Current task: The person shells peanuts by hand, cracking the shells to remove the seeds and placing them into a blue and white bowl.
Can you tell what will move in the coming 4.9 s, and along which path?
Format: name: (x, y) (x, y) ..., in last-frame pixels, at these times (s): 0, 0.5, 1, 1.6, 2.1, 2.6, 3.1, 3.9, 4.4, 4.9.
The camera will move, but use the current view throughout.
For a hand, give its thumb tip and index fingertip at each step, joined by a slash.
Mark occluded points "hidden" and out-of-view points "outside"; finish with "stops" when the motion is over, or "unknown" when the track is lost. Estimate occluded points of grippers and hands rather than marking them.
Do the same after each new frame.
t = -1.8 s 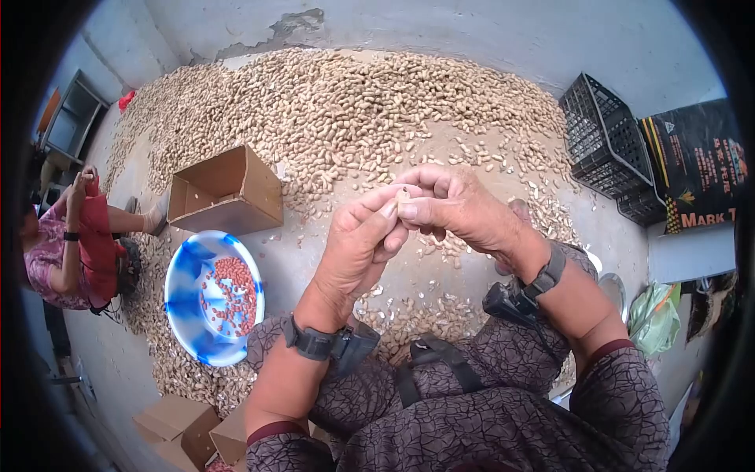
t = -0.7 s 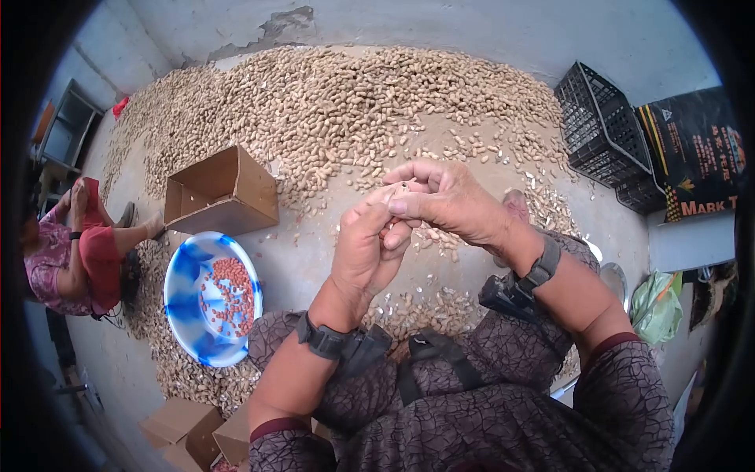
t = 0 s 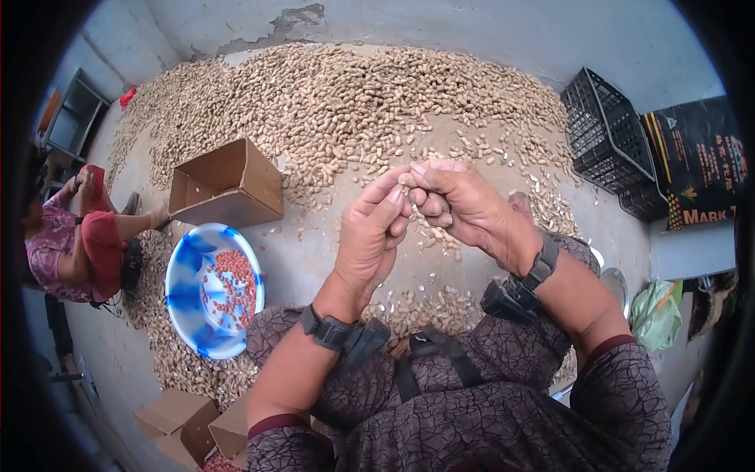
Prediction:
peanut pod: (407, 181) (401, 181) (400, 184) (405, 187) (417, 197) (415, 207) (402, 205) (401, 216) (397, 216) (409, 219)
left hand: (395, 189)/(406, 172) (392, 179)/(409, 191) (389, 186)/(402, 188) (398, 188)/(402, 175) (414, 201)/(418, 196) (403, 202)/(412, 201) (387, 193)/(405, 199) (384, 192)/(401, 220) (390, 200)/(406, 216) (406, 214)/(418, 233)
right hand: (416, 171)/(407, 181) (412, 176)/(412, 176) (414, 184)/(409, 183) (416, 189)/(410, 193) (422, 199)/(421, 204) (422, 207)/(423, 217) (408, 198)/(412, 218) (417, 210)/(425, 217) (411, 220)/(414, 223) (417, 211)/(418, 217)

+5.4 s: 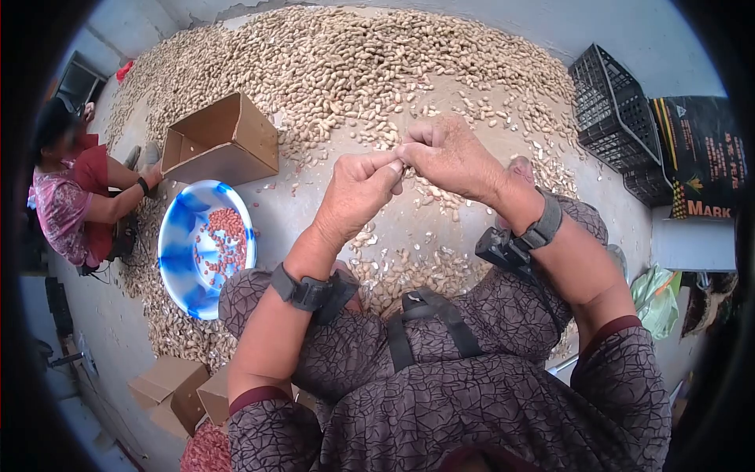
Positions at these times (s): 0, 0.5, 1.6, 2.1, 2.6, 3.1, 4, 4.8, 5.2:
peanut pod: (402, 163) (390, 159) (384, 181) hidden hidden hidden hidden hidden hidden
red peanut kernels: hidden (382, 171) (284, 187) hidden hidden hidden hidden hidden hidden
peanut pod: hidden hidden hidden hidden hidden (397, 160) (407, 172) (393, 140) (381, 131)
left hand: (396, 167)/(404, 181) (385, 161)/(406, 157) (275, 167)/(289, 168) (238, 161)/(246, 156) (415, 187)/(417, 178) (396, 163)/(404, 155) (422, 182)/(436, 152) (396, 151)/(406, 123) (380, 133)/(401, 116)
right hand: (406, 151)/(418, 163) (404, 152)/(408, 156) (399, 183)/(400, 180) (356, 172)/(376, 184) (392, 128)/(394, 185) (411, 154)/(411, 159) (404, 165)/(389, 160) (401, 134)/(411, 153) (391, 122)/(394, 142)

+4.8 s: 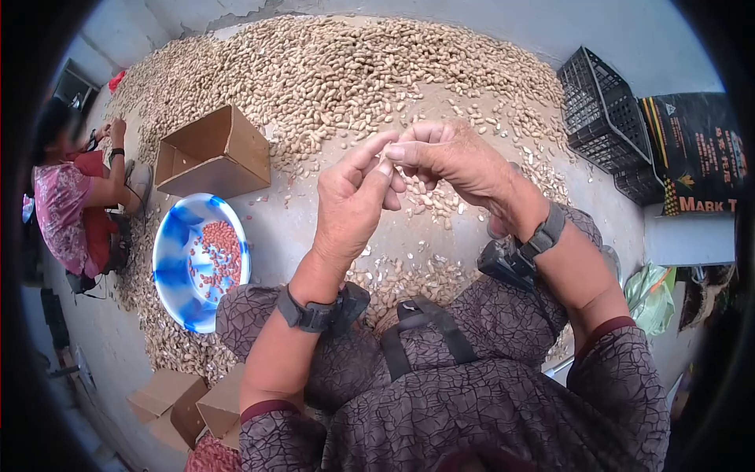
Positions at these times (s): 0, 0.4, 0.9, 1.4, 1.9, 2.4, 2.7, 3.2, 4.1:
peanut pod: (385, 155) (373, 145) (373, 155) (386, 177) (426, 196) (425, 191) (422, 195) (432, 180) hidden
left hand: (387, 165)/(397, 136) (372, 147)/(392, 130) (370, 150)/(383, 146) (373, 158)/(389, 172) (419, 196)/(430, 202) (426, 197)/(441, 195) (422, 196)/(435, 199) (405, 197)/(431, 194) (404, 161)/(413, 165)
right hand: (392, 148)/(403, 166) (382, 136)/(385, 156) (380, 158)/(384, 166) (404, 183)/(403, 177) (432, 182)/(429, 191) (442, 194)/(433, 198) (438, 194)/(427, 192) (446, 176)/(449, 175) (465, 188)/(464, 185)

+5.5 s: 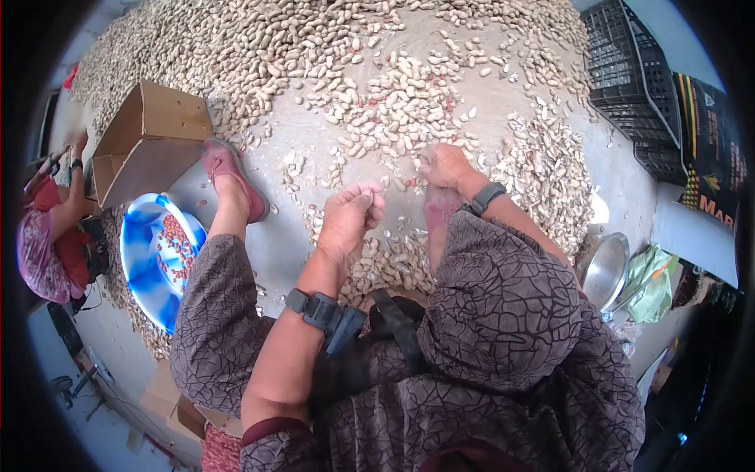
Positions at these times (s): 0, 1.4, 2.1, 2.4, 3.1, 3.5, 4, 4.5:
peanut pod: hidden (335, 291) (318, 280) (306, 310) (235, 358) (296, 335) (345, 338) (300, 366)
left hand: (369, 192)/(381, 189) (303, 300)/(347, 252) (251, 285)/(271, 251) (301, 327)/(354, 250) (265, 426)/(289, 313) (314, 389)/(348, 263) (342, 430)/(398, 317) (280, 377)/(376, 292)
right hand: (426, 165)/(427, 167) (382, 327)/(379, 295) (345, 312)/(344, 255) (280, 390)/(274, 277) (225, 382)/(213, 324) (277, 389)/(272, 326) (325, 336)/(308, 295) (393, 468)/(378, 365)

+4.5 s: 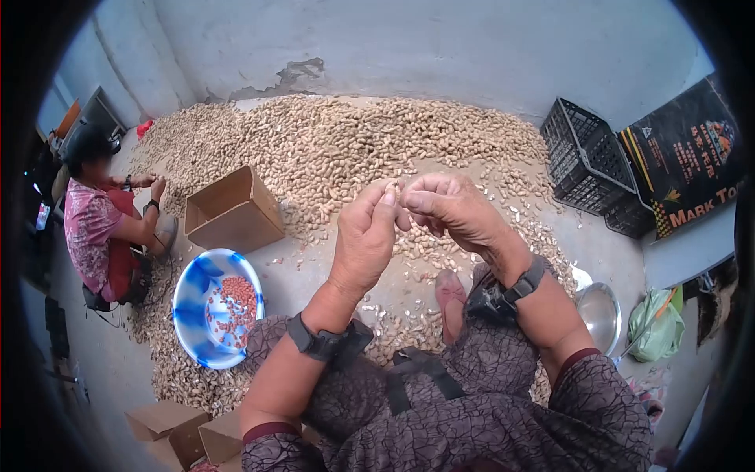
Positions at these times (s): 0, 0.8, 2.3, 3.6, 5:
peanut pod: (394, 190) (373, 180) (388, 198) (398, 219) hidden
left hand: (389, 194)/(406, 190) (366, 176)/(382, 170) (371, 176)/(395, 206) (383, 232)/(393, 233) (353, 198)/(359, 217)
right hand: (410, 194)/(407, 206) (375, 175)/(380, 183) (400, 198)/(402, 202) (405, 210)/(411, 212) (425, 276)/(426, 276)

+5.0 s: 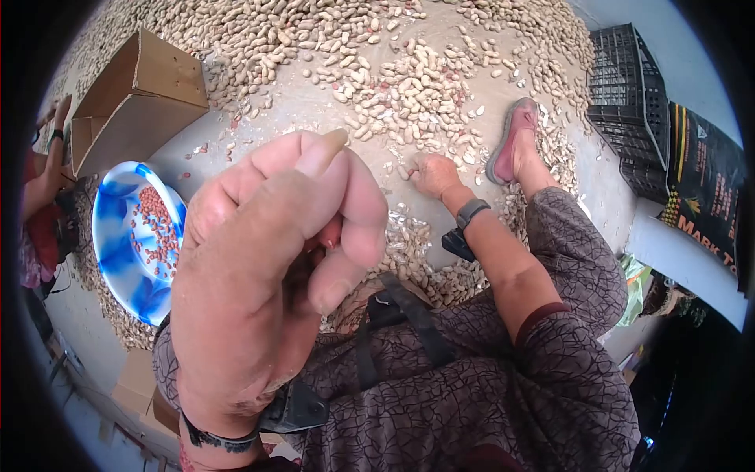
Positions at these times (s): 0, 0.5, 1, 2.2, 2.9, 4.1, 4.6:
red peanut kernels: (329, 235) (333, 232) (344, 217) (338, 186) (323, 194) hidden hidden
peanut pod: hidden hidden hidden (392, 146) (392, 169) (526, 129) (545, 133)
left hand: (330, 139)/(353, 214) (336, 140)/(357, 218) (349, 130)/(363, 209) (332, 142)/(359, 136) (321, 142)/(359, 143) (508, 110)/(507, 102) (563, 151)/(553, 107)
right hand: (415, 171)/(415, 170) (427, 166)/(428, 165) (402, 177)/(405, 169) (386, 157)/(392, 155) (385, 181)/(395, 179) (605, 123)/(537, 105) (614, 174)/(537, 72)

